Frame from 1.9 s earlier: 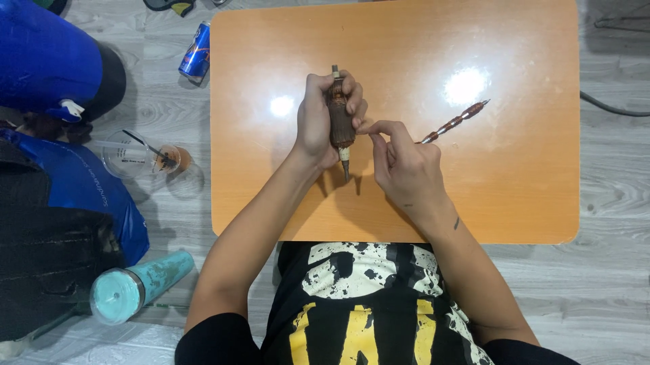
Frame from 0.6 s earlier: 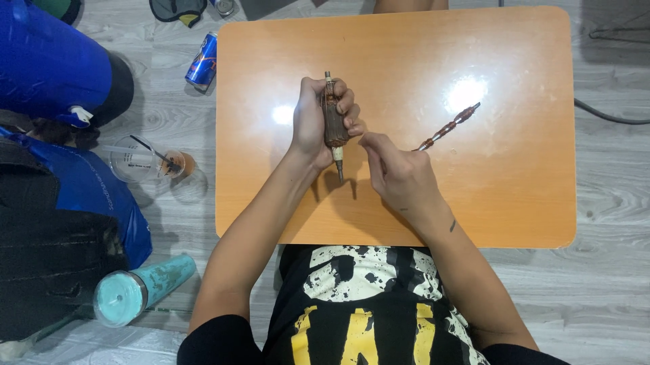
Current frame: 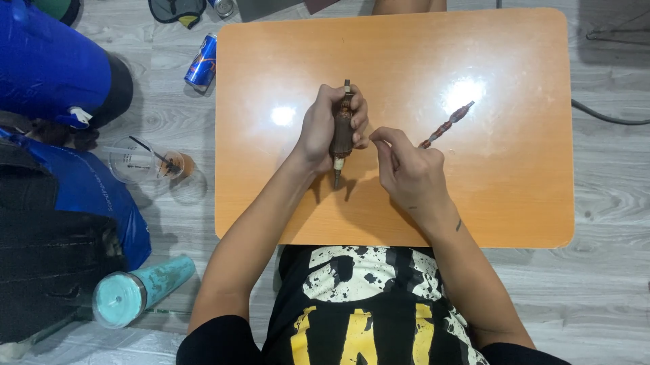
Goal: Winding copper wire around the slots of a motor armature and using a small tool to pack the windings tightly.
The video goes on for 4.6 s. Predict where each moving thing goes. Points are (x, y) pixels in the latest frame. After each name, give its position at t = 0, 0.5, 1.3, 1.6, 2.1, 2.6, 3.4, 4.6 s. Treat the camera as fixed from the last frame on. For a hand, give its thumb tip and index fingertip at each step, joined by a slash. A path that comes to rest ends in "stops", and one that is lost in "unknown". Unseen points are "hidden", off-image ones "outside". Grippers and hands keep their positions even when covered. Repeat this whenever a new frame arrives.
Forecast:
copper-wound motor armature: (342, 133) (349, 140) (344, 139) (351, 144) (361, 152) (362, 158) (361, 158) (374, 152)
thin metal rod wrapped with copper wire: (444, 128) (443, 129) (431, 123) (430, 122) (427, 112) (425, 106) (425, 106) (414, 115)
left hand: (343, 87)/(353, 103) (354, 96)/(364, 112) (346, 92)/(357, 112) (358, 103)/(395, 105) (377, 116)/(394, 127) (389, 123)/(396, 141) (378, 134)/(404, 135) (381, 163)/(392, 168)
right hand: (385, 138)/(376, 137) (389, 135)/(380, 132) (394, 129)/(385, 129) (401, 125)/(392, 125) (405, 120)/(395, 120) (409, 120)/(399, 118) (408, 118)/(400, 117) (405, 129)/(400, 127)

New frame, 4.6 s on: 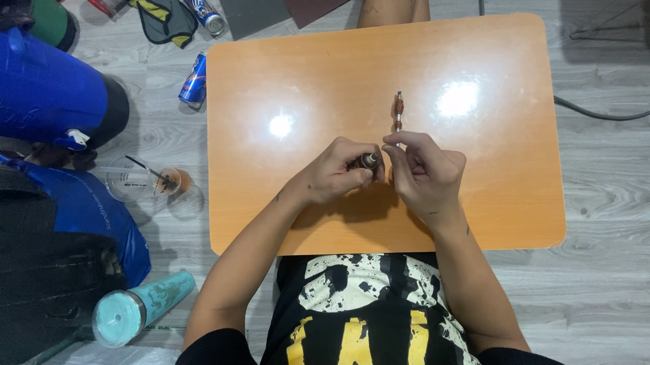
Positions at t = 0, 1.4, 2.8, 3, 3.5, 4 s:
copper-wound motor armature: (363, 162) (364, 160) (359, 160) (362, 166) (365, 182) (369, 184)
left hand: (371, 173)/(381, 177) (370, 167)/(381, 133) (366, 167)/(377, 146) (378, 179)/(380, 153) (376, 201)/(385, 172) (385, 205)/(393, 171)
right hand: (391, 140)/(386, 137) (391, 135)/(383, 130) (394, 143)/(389, 135) (400, 154)/(396, 151) (387, 185)/(397, 193) (387, 185)/(396, 188)

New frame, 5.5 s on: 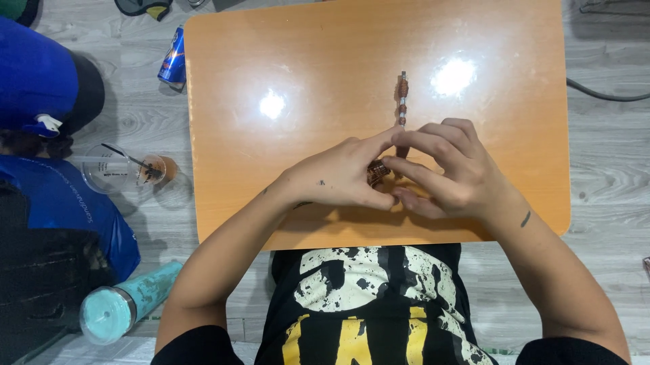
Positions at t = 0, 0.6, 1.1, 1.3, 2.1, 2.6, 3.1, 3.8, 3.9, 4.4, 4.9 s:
copper-wound motor armature: (375, 172) (368, 158) (351, 161) (344, 158) (339, 147) (333, 143) (332, 144) (345, 140) (345, 139) (349, 143) (343, 141)
left hand: (389, 204)/(404, 159) (381, 183)/(394, 147) (371, 134)/(385, 128) (358, 121)/(378, 120) (355, 108)/(366, 91) (343, 101)/(357, 105) (342, 108)/(363, 107) (348, 108)/(364, 92) (348, 109)/(364, 93) (355, 124)/(367, 100) (351, 111)/(357, 94)
right hand: (393, 183)/(389, 158) (398, 186)/(384, 165) (395, 126)/(403, 97) (386, 118)/(386, 98) (385, 96)/(376, 94) (387, 85)/(378, 87) (389, 85)/(380, 86) (393, 81)/(388, 77) (392, 83)/(387, 78) (395, 82)/(387, 77) (398, 88)/(382, 87)

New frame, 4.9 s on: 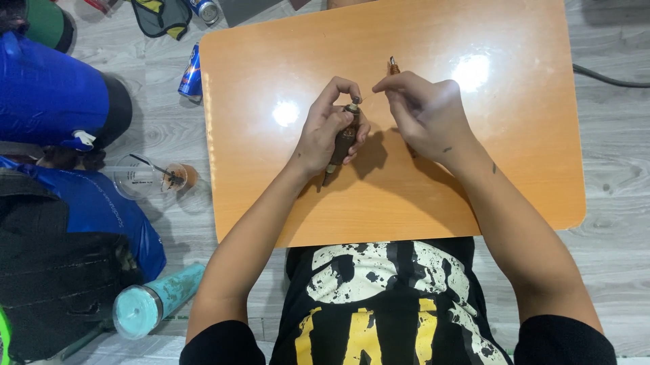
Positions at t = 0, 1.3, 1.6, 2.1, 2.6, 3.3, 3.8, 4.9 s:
copper-wound motor armature: (344, 141) (349, 144) (351, 144) (341, 143) (336, 138) (339, 137) (341, 135) (331, 119)
thin metal rod wrapped with copper wire: (402, 106) (397, 102) (397, 103) (399, 100) (399, 100) (399, 100) (399, 100) (382, 105)
left hand: (350, 112)/(356, 96) (355, 125)/(363, 109) (358, 130)/(366, 114) (347, 116)/(362, 102) (338, 104)/(357, 94) (340, 102)/(358, 104) (338, 98)/(353, 100) (319, 86)/(332, 81)
right hand: (394, 88)/(378, 88) (378, 101)/(378, 101) (382, 98)/(381, 98) (379, 109)/(368, 106) (373, 112)/(362, 111) (362, 126)/(351, 124) (357, 131)/(351, 129) (351, 141)/(347, 136)

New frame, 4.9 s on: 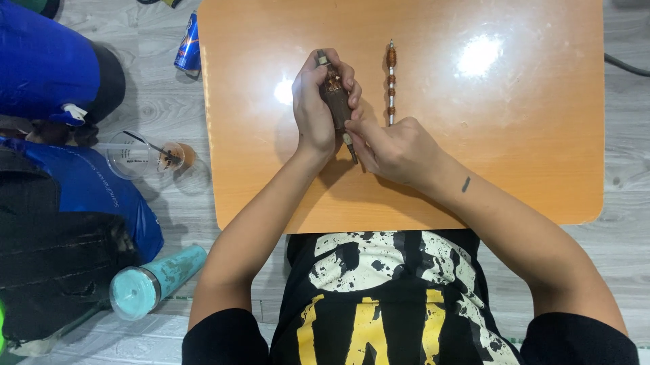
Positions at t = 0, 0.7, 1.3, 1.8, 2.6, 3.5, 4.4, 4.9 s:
thin metal rod wrapped with copper wire: (391, 90) (386, 93) (386, 93) (386, 93) (386, 93) (383, 96) stops
left hand: (323, 68)/(337, 62) (312, 66)/(329, 59) (309, 65)/(325, 55) (312, 62)/(327, 57) (312, 58)/(331, 57) (315, 59)/(332, 63) (317, 61)/(335, 66) (318, 61)/(329, 65)
right hand: (357, 128)/(353, 123) (358, 132)/(354, 131) (356, 134)/(354, 132) (356, 136)/(352, 131) (366, 130)/(355, 127) (371, 121)/(362, 119) (375, 120)/(362, 114) (369, 127)/(359, 119)

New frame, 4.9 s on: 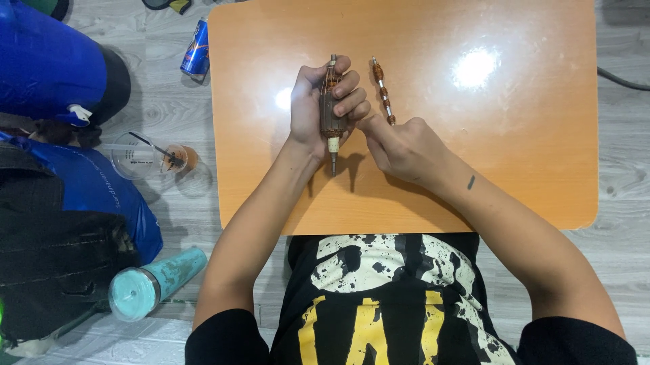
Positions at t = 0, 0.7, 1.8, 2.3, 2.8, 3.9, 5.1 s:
copper-wound motor armature: (332, 113) (329, 105) (328, 108) (324, 105) (328, 97) (330, 87) (357, 102)
left hand: (324, 66)/(335, 70) (318, 64)/(328, 64) (318, 43)/(327, 70) (314, 59)/(340, 56) (326, 101)/(346, 34) (347, 91)/(327, 29) (373, 125)/outside
right hand: (372, 131)/(363, 123) (366, 129)/(354, 115) (375, 121)/(369, 121) (374, 118)/(368, 115) (371, 108)/(371, 111) (367, 116)/(363, 84) (358, 138)/(352, 94)

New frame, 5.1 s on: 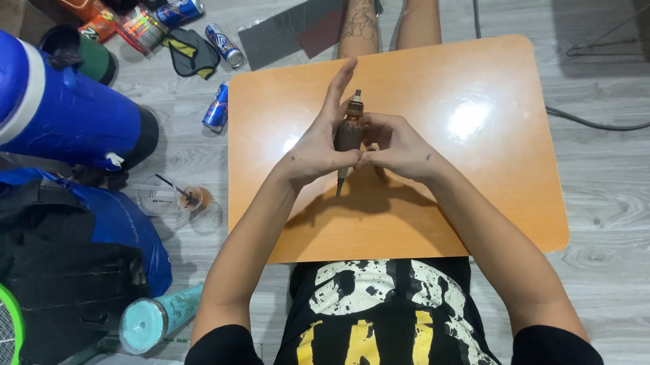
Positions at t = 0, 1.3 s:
copper-wound motor armature: (348, 139) (349, 120)
left hand: (361, 156)/(353, 56) (353, 132)/(355, 93)
right hand: (350, 169)/(345, 133) (351, 140)/(351, 101)

